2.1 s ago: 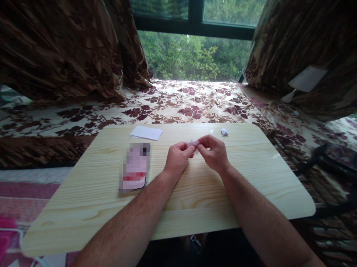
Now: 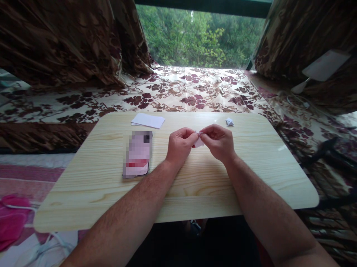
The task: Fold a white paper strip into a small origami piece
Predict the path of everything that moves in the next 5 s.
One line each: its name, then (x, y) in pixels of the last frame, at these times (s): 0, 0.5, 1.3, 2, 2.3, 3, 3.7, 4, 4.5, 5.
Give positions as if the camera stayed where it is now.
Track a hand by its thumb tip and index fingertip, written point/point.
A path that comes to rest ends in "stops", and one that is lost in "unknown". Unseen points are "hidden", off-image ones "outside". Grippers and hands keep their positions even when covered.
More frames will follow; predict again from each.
white folded paper: (199, 141) (198, 142) (195, 141) (197, 140) (198, 139) (195, 133) stops

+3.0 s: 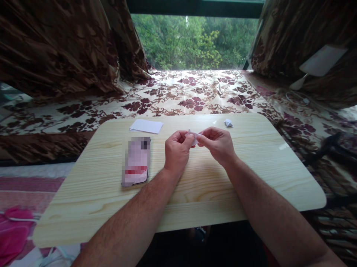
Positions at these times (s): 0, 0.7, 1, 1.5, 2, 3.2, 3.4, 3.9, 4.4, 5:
left hand: (194, 134)/(194, 136) (197, 134)/(196, 137) (197, 133)/(196, 138) (199, 137)/(196, 138) (200, 137)/(197, 139) (196, 135)/(195, 139) (197, 136)/(196, 138) (197, 136)/(196, 139) (198, 137)/(197, 141) (200, 138)/(198, 145)

